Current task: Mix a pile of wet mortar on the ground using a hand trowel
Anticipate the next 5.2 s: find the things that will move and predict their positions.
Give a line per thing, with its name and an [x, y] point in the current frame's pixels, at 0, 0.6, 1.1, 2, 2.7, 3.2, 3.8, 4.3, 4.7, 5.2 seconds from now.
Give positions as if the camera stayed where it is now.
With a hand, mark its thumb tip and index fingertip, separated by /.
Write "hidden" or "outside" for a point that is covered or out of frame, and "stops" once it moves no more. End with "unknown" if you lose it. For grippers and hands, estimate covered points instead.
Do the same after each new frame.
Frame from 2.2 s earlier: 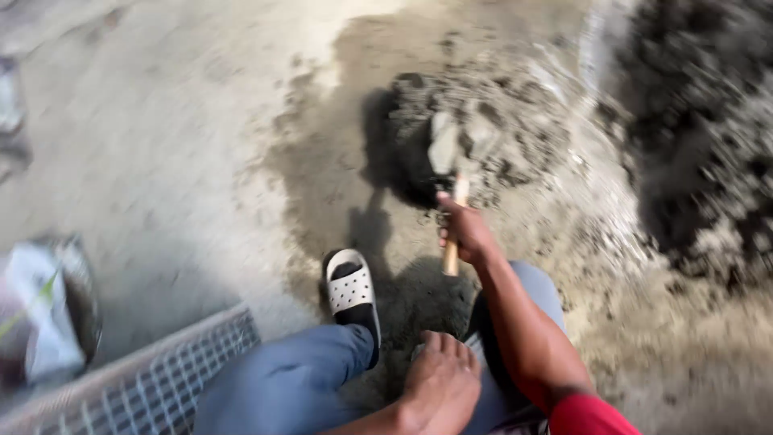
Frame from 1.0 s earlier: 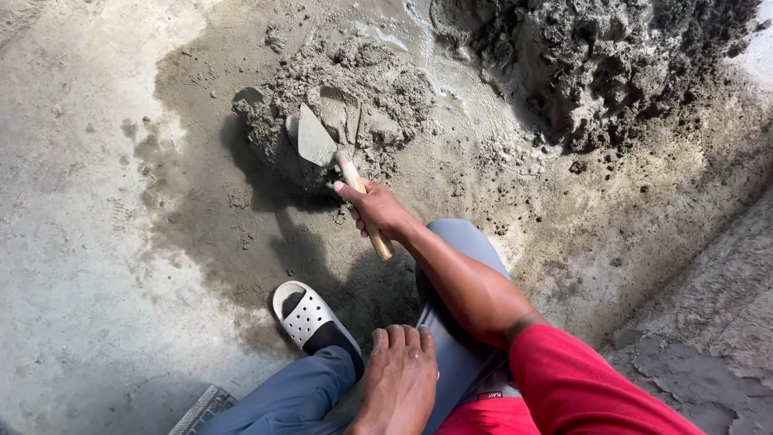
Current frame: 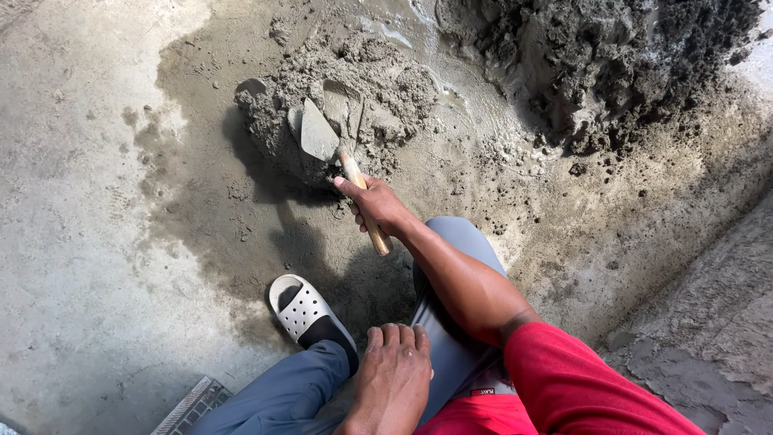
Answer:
hand trowel with wooden handle: [345, 157] [350, 155] [350, 153] [344, 153] [347, 157] [361, 134] [411, 197] [365, 211] [328, 152] [334, 139]
left hand: [428, 365]/[410, 330] [419, 364]/[410, 331] [418, 363]/[410, 331] [415, 364]/[408, 330] [416, 352]/[398, 313] [323, 277]/[304, 253] [250, 173]/[239, 168] [237, 157]/[248, 180] [208, 163]/[231, 172] [212, 165]/[223, 166]
right hand: [339, 183]/[346, 194] [346, 181]/[352, 192] [345, 179]/[352, 189] [348, 171]/[351, 192] [349, 174]/[350, 190] [358, 165]/[361, 179] [414, 217]/[433, 234] [358, 226]/[383, 242] [323, 164]/[335, 181] [337, 162]/[338, 149]

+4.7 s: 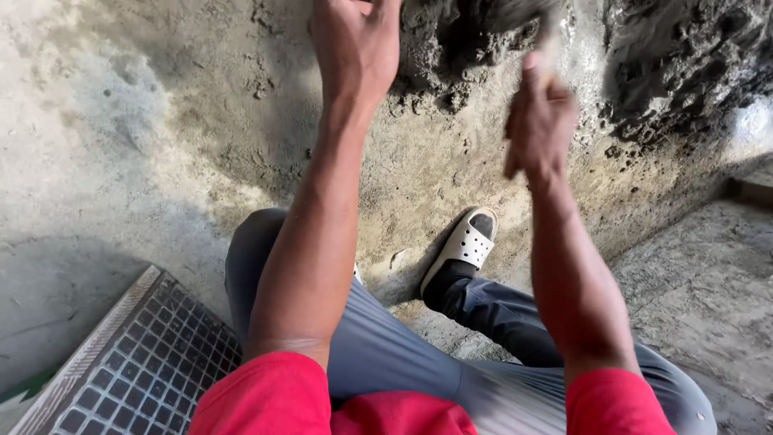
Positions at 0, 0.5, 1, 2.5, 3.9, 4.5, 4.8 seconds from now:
hand trowel with wooden handle: [543, 42] [548, 23] [533, 26] [556, 45] [520, 31] [490, 76] [491, 8]
left hand: outside outside outside/[381, 9] outside outside [336, 8]/outside [332, 9]/outside
right hand: [526, 58]/[514, 88] [524, 59]/[542, 41] [543, 62]/[534, 49] [557, 70]/[562, 68] [521, 55]/[535, 42] [518, 90]/[512, 76] [512, 25]/[511, 27]

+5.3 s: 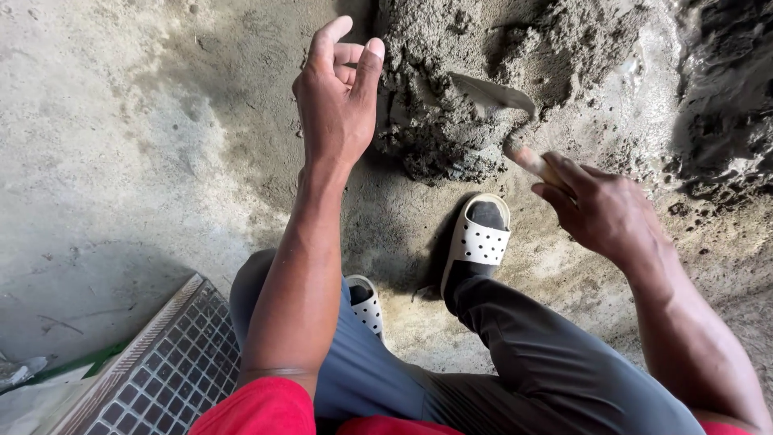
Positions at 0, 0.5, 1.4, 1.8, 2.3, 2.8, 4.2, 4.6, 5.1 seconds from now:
hand trowel with wooden handle: [517, 145] [508, 129] [581, 100] [527, 146] [580, 131] [475, 122] [602, 26] [588, 71] [562, 102]
left hand: [376, 47]/[344, 22] [379, 50]/[348, 24] [373, 46]/[344, 19] [378, 47]/[349, 20] [378, 48]/[349, 19] [375, 50]/[347, 21] [375, 46]/[346, 20] [366, 44]/[340, 23] [364, 42]/[346, 42]
right hand: [544, 190]/[546, 157] [539, 163]/[537, 178] [587, 135]/[591, 121] [537, 204]/[540, 180] [604, 169]/[595, 156] [497, 141]/[512, 128] [617, 26]/[653, 33] [620, 87]/[624, 84] [580, 140]/[593, 142]

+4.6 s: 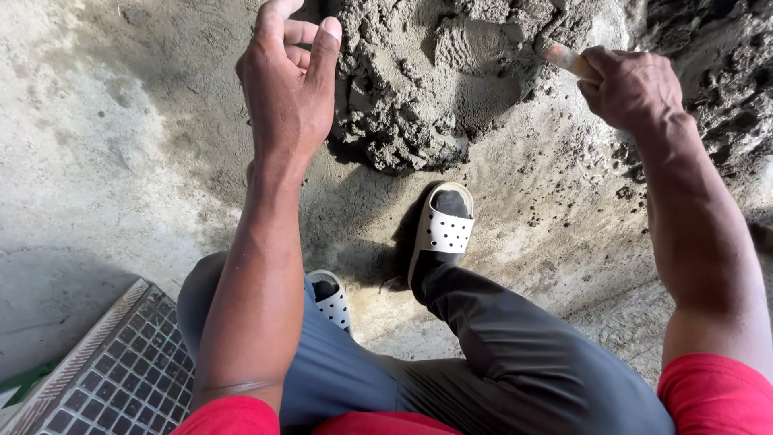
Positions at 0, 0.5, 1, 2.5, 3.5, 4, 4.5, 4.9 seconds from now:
hand trowel with wooden handle: [556, 53] [532, 85] [483, 136] [427, 121] [501, 39] [506, 46] [558, 40] [541, 90]
left hand: [332, 23]/outside [329, 20]/[309, 20] [328, 20]/[307, 18] [324, 23]/[312, 28] [322, 25]/[307, 30] [331, 28]/[314, 25] [330, 32]/[315, 36] [335, 33]/[316, 32]
right hand: [586, 69]/[590, 66] [550, 123]/[563, 125] [474, 195]/[480, 186] [447, 170]/[453, 137] [494, 72]/[496, 61] [517, 84]/[524, 77] [606, 43]/[585, 33] [582, 107]/[568, 88]

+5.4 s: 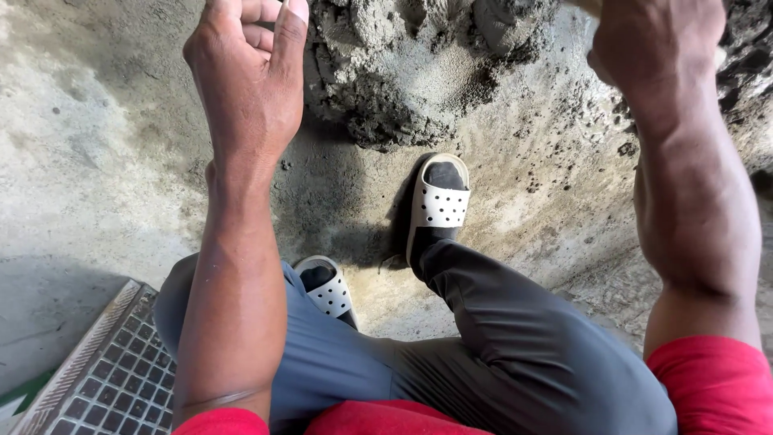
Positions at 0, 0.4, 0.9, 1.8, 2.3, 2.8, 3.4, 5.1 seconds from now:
hand trowel with wooden handle: [585, 5] [561, 54] [538, 82] [465, 103] [484, 103] [517, 90] [496, 141] [452, 47]
left hand: [301, 2]/[282, 2] [299, 6]/[278, 6] [303, 10]/[287, 2] [307, 2]/[281, 68] [306, 11]/[277, 14] [296, 10]/[276, 23] [309, 15]/[283, 53] [322, 21]/[280, 82]
right hand: [633, 3]/outside [623, 78]/[591, 76] [589, 119]/[583, 96] [528, 120]/[471, 97] [535, 115]/[495, 89] [583, 71]/[541, 66] [546, 164]/[539, 157] [450, 52]/[453, 45]

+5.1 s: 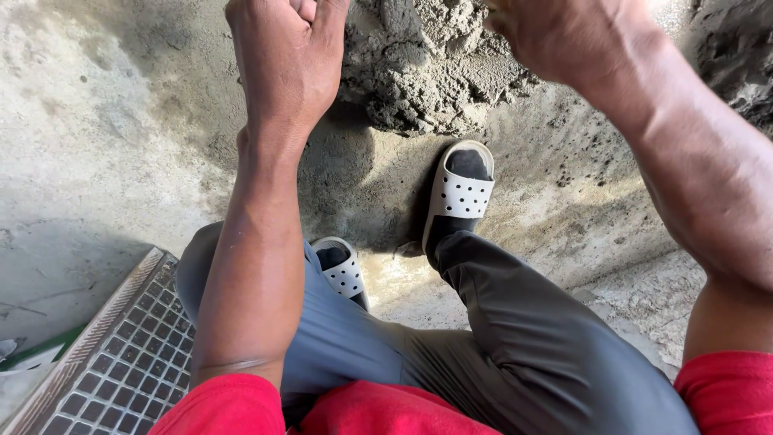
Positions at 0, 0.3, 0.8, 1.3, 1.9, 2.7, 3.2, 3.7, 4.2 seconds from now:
hand trowel with wooden handle: [492, 6] [462, 45] [507, 15] [472, 80] [462, 88] [602, 63] [599, 52] [596, 34] [596, 51]
left hand: outside/[301, 41] outside/[304, 45] outside/[303, 45] outside/[300, 46] outside/[313, 45] outside/[305, 34] outside/[301, 37] outside outside
right hand: [489, 12]/[493, 4] [501, 64]/[500, 31] [558, 28]/outside [544, 97]/[491, 67] [493, 139]/[486, 154] [683, 70]/[672, 59] unknown

